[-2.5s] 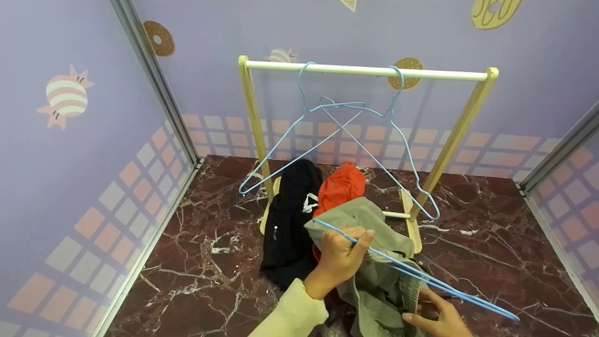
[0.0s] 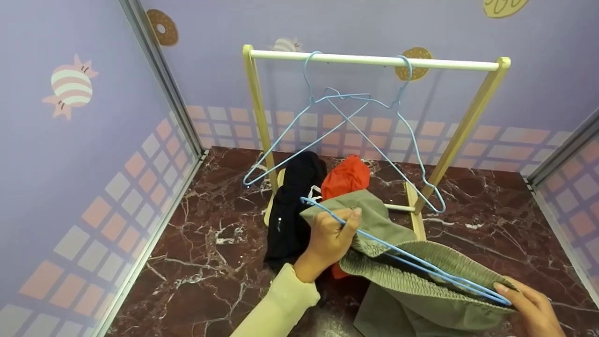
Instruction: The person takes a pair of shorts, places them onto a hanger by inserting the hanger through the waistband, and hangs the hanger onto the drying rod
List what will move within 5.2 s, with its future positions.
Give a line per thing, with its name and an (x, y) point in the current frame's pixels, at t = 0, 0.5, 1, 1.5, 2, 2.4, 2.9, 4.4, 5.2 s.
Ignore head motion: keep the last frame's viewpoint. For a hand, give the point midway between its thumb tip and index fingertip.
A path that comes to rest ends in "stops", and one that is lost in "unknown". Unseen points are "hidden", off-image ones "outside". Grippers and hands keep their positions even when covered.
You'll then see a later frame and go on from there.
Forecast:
olive green shorts: (412, 279) (412, 279) (410, 277) (407, 277) (402, 280) (394, 273) (385, 270) (375, 270) (381, 272)
blue wire hanger: (402, 256) (404, 257) (404, 256) (402, 255) (401, 257) (397, 256) (392, 254) (379, 253) (381, 253)
left hand: (347, 219) (355, 225) (358, 227) (361, 230) (367, 233) (372, 235) (375, 237) (372, 232) (375, 237)
right hand: (491, 291) (495, 271) (485, 271) (488, 268) unknown

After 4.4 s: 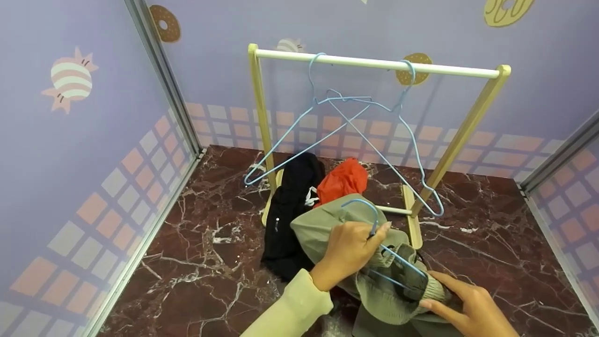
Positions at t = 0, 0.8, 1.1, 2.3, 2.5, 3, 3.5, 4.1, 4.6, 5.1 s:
olive green shorts: (374, 271) (380, 274) (383, 272) (393, 274) (392, 274) (396, 277) (396, 277) (397, 279) (403, 279) (403, 281)
blue wire hanger: (378, 255) (380, 255) (385, 251) (402, 251) (402, 250) (410, 253) stops
left hand: (371, 234) (375, 239) (368, 240) (339, 234) (335, 233) (327, 222) (334, 228) (335, 238) (331, 231) (334, 232)
right hand: (420, 281) (423, 280) (437, 280) (460, 283) (463, 283) (475, 286) (475, 286) (473, 288) (487, 289) (483, 292)

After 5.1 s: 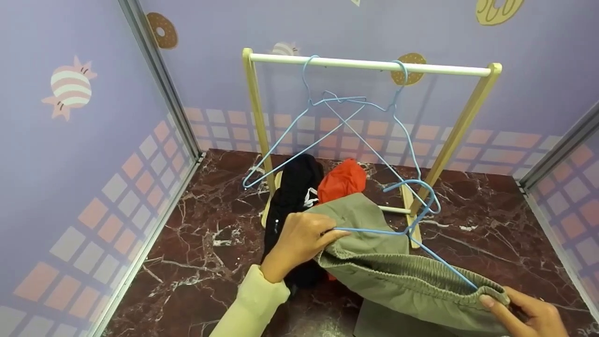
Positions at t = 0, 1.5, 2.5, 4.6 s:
olive green shorts: (401, 279) (390, 280) (402, 284) (425, 275)
blue wire hanger: (404, 251) (404, 262) (426, 258) (468, 238)
left hand: (331, 232) (334, 237) (346, 222) (323, 238)
right hand: (480, 289) (467, 315) (481, 318) (508, 312)

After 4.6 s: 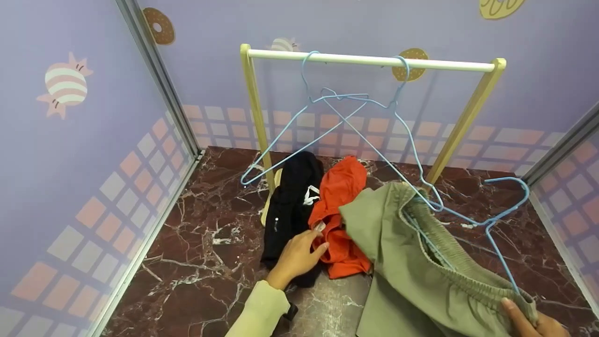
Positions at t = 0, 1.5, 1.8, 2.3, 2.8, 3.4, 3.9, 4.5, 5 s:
olive green shorts: (426, 273) (435, 244) (434, 236) (429, 231) (425, 222) (422, 215) (420, 216) stops
blue wire hanger: (470, 236) (471, 183) (468, 171) (458, 153) (451, 134) (445, 124) (439, 123) (434, 129) (432, 129)
left hand: (323, 237) (325, 253) (329, 261) (327, 263) (325, 263) (321, 248) (332, 250) (335, 247) (337, 239)
right hand: (510, 311) (496, 255) (492, 242) (486, 221) (476, 207) (467, 190) (459, 184) (452, 186) (449, 193)

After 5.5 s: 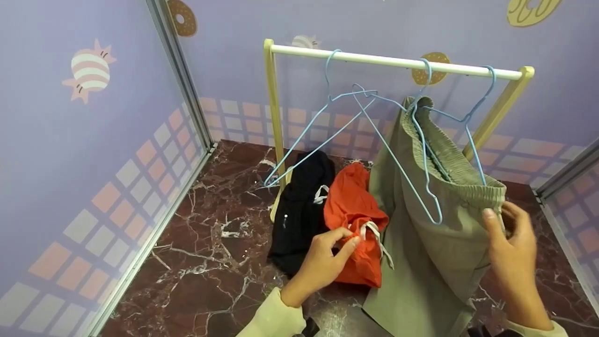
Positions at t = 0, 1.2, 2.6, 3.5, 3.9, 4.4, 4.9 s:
orange shorts with white drawstring: (355, 225) (359, 226) (364, 225) (372, 238) (373, 243) (374, 246) (384, 253)
left hand: (355, 238) (368, 240) (386, 251) (363, 239) (358, 244) (342, 239) (332, 230)
right hand: (489, 202) (408, 240) (381, 237) (390, 236) (389, 240) (400, 239) (415, 235)

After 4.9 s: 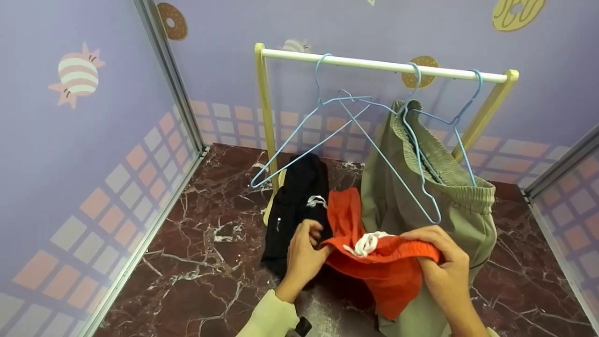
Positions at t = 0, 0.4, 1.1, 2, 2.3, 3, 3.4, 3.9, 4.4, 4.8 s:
orange shorts with white drawstring: (376, 255) (377, 259) (375, 267) (367, 273) (363, 275) (363, 279) (361, 279) stops
right hand: (406, 236) (409, 235) (417, 240) (403, 247) (397, 247) (400, 236) (407, 219) (401, 201) (396, 191) (394, 192)

